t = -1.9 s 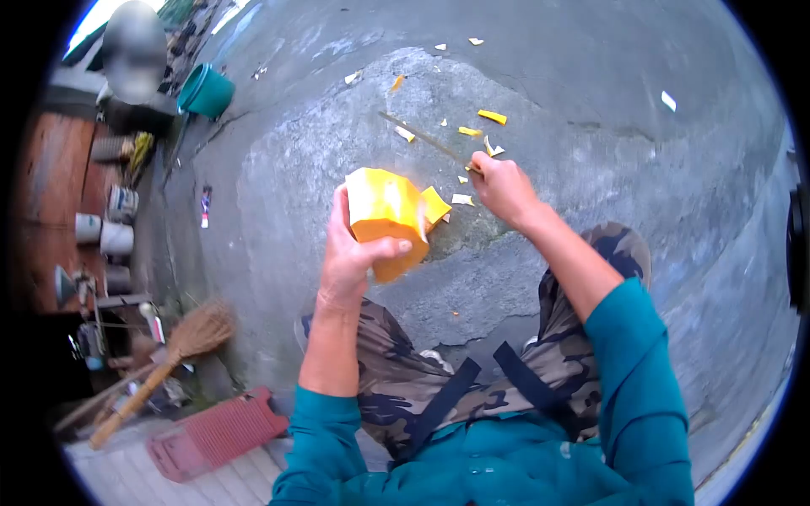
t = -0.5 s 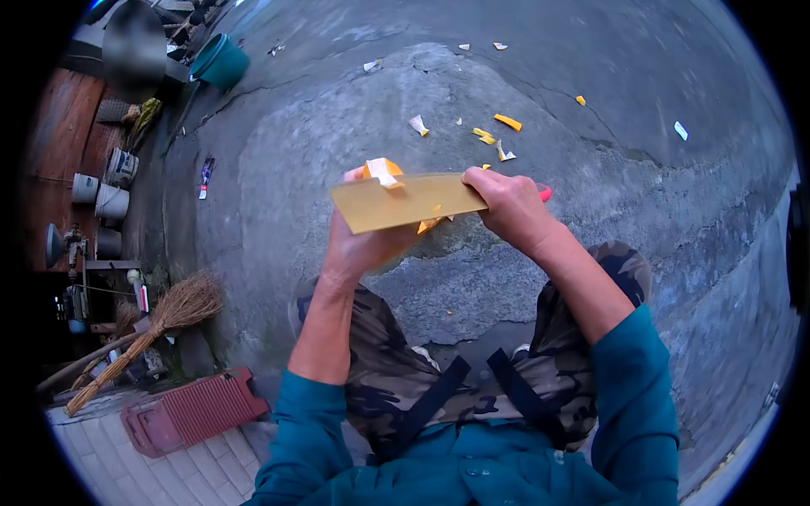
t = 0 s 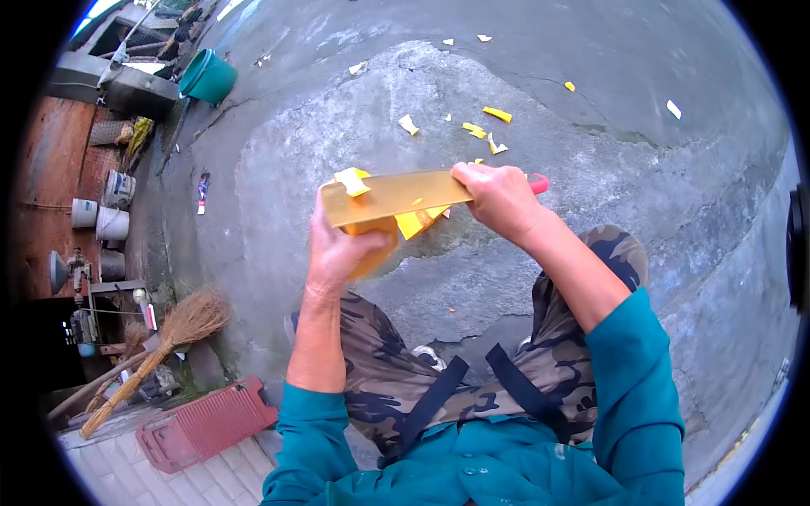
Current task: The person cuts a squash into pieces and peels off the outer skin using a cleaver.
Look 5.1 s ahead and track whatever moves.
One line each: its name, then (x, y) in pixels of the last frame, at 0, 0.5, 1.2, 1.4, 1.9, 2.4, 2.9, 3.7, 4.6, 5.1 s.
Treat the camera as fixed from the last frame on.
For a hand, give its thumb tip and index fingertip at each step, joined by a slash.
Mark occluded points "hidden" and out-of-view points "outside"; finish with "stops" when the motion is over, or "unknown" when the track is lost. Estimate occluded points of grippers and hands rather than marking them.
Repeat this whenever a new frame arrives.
cleaver with red and grey handle: (402, 196) (383, 163) (386, 234) (407, 171) (348, 279) (452, 122) (442, 139) (435, 142) (356, 311) (334, 285)
mostly peeled orange squash chunk: (370, 240) (379, 213) (379, 188) (388, 216) (368, 180) (372, 187) (368, 200) (375, 202) (385, 181) (381, 176)
left hand: (391, 233)/(363, 184) (407, 235)/(379, 183) (404, 217)/(379, 184) (414, 239)/(383, 183) (376, 233)/(356, 176) (404, 232)/(363, 166) (413, 237)/(351, 164) (412, 245)/(365, 169) (412, 209)/(371, 164) (381, 198)/(360, 162)
right hand: (463, 191)/(457, 181) (454, 184)/(454, 179) (452, 201)/(451, 194) (466, 179)/(467, 175) (429, 219)/(427, 208) (442, 187)/(439, 201) (438, 196)/(434, 204) (434, 195)/(430, 201) (427, 242)/(425, 228) (421, 232)/(423, 225)

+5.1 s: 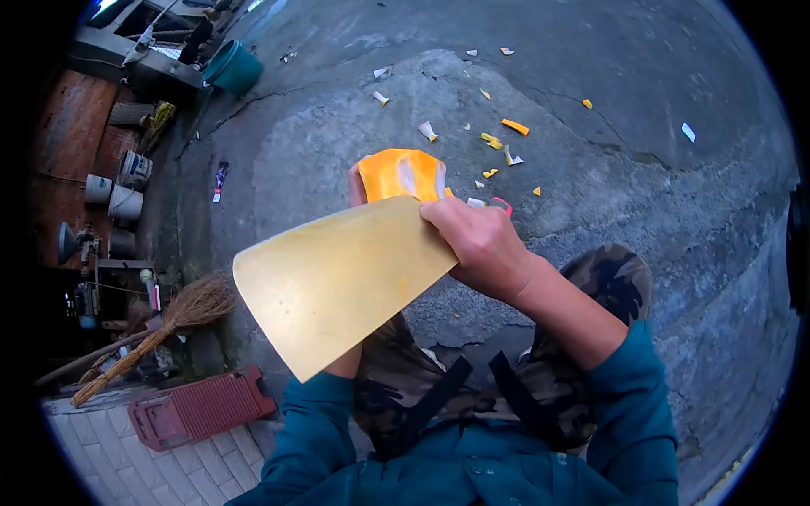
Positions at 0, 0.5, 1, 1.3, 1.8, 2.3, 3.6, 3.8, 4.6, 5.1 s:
cleaver with red and grey handle: (348, 276) (345, 243) (359, 159) (394, 118) (477, 107) (479, 124) (477, 143) (470, 148) (482, 92) (375, 282)
mostly peeled orange squash chunk: (401, 176) (396, 161) (411, 158) (404, 177) (425, 193) (409, 188) (412, 190) (411, 189) (404, 211) (391, 184)
left hand: (400, 197)/(382, 161) (401, 198)/(373, 160) (440, 203)/(401, 165) (441, 186)/(391, 153) (446, 215)/(408, 157) (428, 229)/(397, 153) (441, 217)/(408, 162) (438, 215)/(403, 160) (403, 229)/(404, 169) (376, 234)/(399, 164)
right hand: (435, 232)/(438, 225) (433, 215)/(434, 200) (427, 201)/(438, 180) (422, 177)/(442, 169) (469, 139)/(463, 149) (476, 158)/(469, 167) (464, 167)/(456, 174) (463, 170)/(453, 179) (468, 149)/(468, 168) (455, 229)/(451, 214)

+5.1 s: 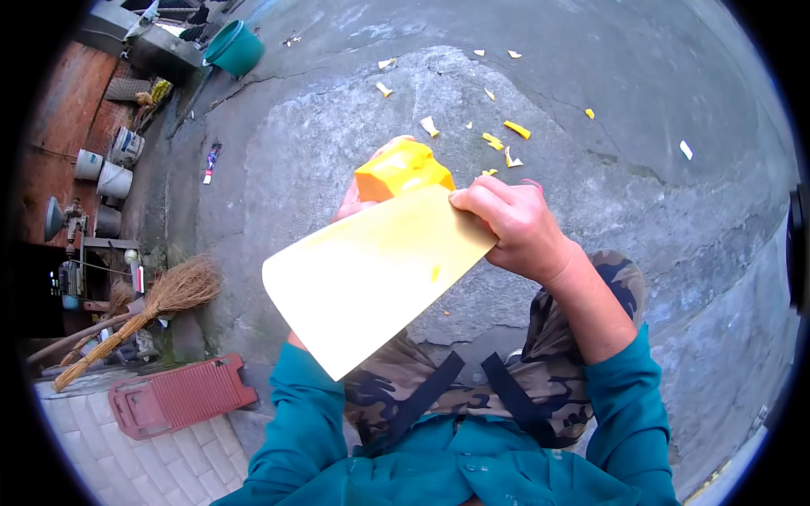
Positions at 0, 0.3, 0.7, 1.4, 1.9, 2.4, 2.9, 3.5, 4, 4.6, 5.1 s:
cleaver with red and grey handle: (380, 272) (382, 280) (393, 253) (462, 111) (370, 275) (364, 246) (464, 96) (360, 234) (354, 262) (359, 242) (359, 242)
mostly peeled orange squash chunk: (402, 172) (409, 177) (409, 174) (416, 191) (412, 163) (405, 158) (401, 174) (388, 144) stops
left hand: (385, 222)/(411, 153) (392, 221)/(415, 151) (400, 194)/(412, 148) (419, 211)/(407, 142) (416, 165)/(400, 137) (382, 166)/(398, 148) (396, 187)/(392, 141) (353, 182)/(371, 164) (369, 179)/(383, 154) (378, 183)/(385, 152) (381, 190)/(384, 152)
right hand: (465, 223)/(464, 207) (463, 222)/(465, 217) (464, 206)/(466, 196) (478, 181)/(475, 173) (455, 223)/(455, 209) (452, 207)/(455, 199) (484, 173)/(489, 164) (458, 209)/(462, 200) stops

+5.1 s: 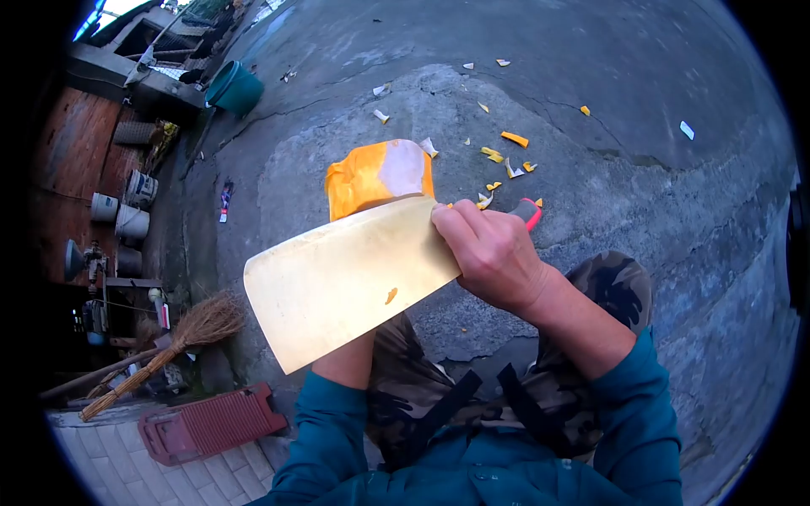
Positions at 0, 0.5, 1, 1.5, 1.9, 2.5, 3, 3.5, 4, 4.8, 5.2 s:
cleaver with red and grey handle: (354, 276) (386, 196) (375, 214) (427, 139) (317, 295) (346, 226) (429, 145) (335, 290) (410, 167) (365, 228) (430, 138)
mostly peeled orange squash chunk: (378, 177) (387, 160) (385, 166) (342, 196) (335, 193) (352, 167) (337, 204) (347, 194) (379, 223) (368, 177) (361, 207)
left hand: (373, 224)/(375, 187) (360, 224)/(365, 187) (364, 212)/(370, 184) (332, 231)/(336, 178) (306, 232)/(344, 194) (313, 229)/(332, 187) (326, 237)/(325, 179) (332, 253)/(335, 204) (362, 249)/(366, 185) (341, 220)/(350, 186) (341, 230)/(345, 179)
right hand: (447, 236)/(447, 224) (465, 213)/(465, 201) (453, 206)/(454, 197) (463, 197)/(468, 193) (408, 251)/(398, 235) (424, 218)/(426, 209) (466, 194)/(468, 191) (414, 248)/(413, 238) (465, 196)/(466, 189) (444, 219)/(443, 209) (474, 184)/(477, 183)

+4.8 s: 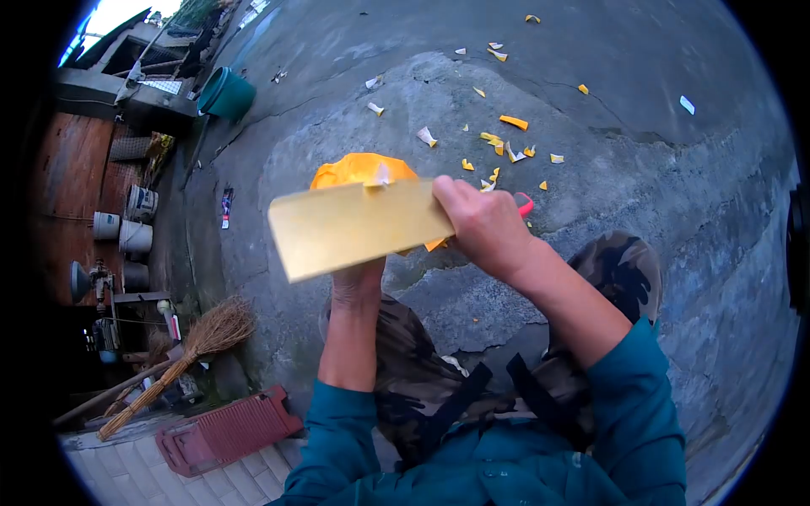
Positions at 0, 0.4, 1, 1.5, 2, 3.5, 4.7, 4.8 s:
cleaver with red and grey handle: (364, 226) (425, 127) (358, 292) (417, 154) (565, 95) (683, 132) (593, 93) (563, 74)
mostly peeled orange squash chunk: (363, 173) (360, 204) (364, 190) (387, 220) (394, 207) (480, 184) stops
squash chunk with pale skin: (435, 244) (435, 244) (435, 244) (435, 244) (435, 244) (435, 244) (417, 192) (413, 180)
left hand: (338, 220)/(346, 184) (339, 231)/(340, 178) (327, 199)/(376, 175) (336, 207)/(364, 174) (373, 183)/(380, 173) (471, 168)/(469, 172) (413, 194)/(408, 181) (399, 181)/(396, 163)
right hand: (446, 211)/(444, 201) (475, 172)/(478, 170) (429, 235)/(428, 226) (480, 172)/(482, 166) (557, 110)/(554, 112) (684, 119)/(685, 126) (574, 112)/(568, 114) (550, 122)/(545, 124)

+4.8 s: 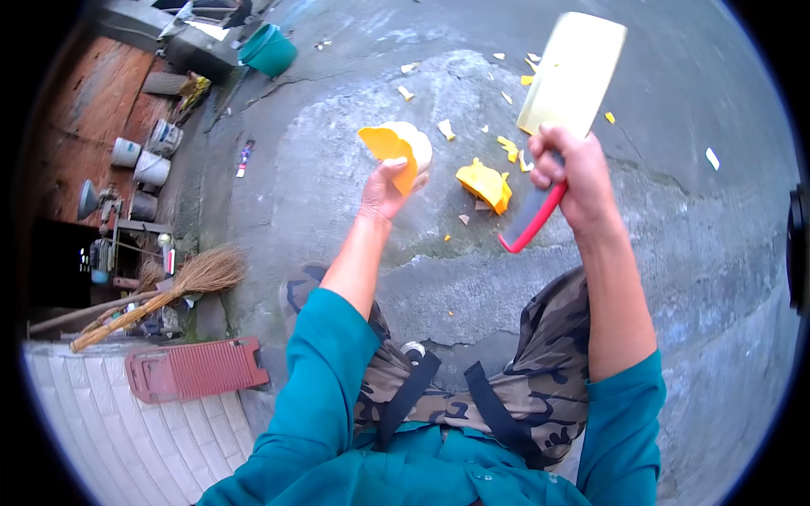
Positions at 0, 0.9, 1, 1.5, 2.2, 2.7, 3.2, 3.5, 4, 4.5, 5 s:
cleaver with red and grey handle: (570, 86) (302, 265) (288, 286) (293, 255) (294, 264) (367, 168) (302, 268) (308, 267) (376, 180) (394, 145) (316, 284)
squash chunk with pale skin: (397, 152) (291, 156) (276, 164) (264, 166) (301, 162) (315, 196) (303, 157) (312, 160) (351, 136) (307, 177) (341, 166)
left hand: (403, 161)/(406, 145) (310, 189)/(362, 154) (300, 194)/(354, 158) (308, 205)/(339, 162) (303, 194)/(349, 163) (356, 208)/(355, 155) (321, 195)/(355, 161) (316, 192)/(356, 161) (378, 202)/(367, 161) (359, 227)/(354, 170) (374, 227)/(364, 178)
right hand: (547, 130)/(543, 130) (406, 232)/(377, 195) (393, 238)/(362, 204) (394, 219)/(372, 186) (394, 235)/(371, 203) (444, 177)/(439, 164) (401, 224)/(382, 194) (405, 235)/(383, 202) (447, 189)/(442, 173) (444, 185)/(437, 167) (409, 241)/(386, 212)

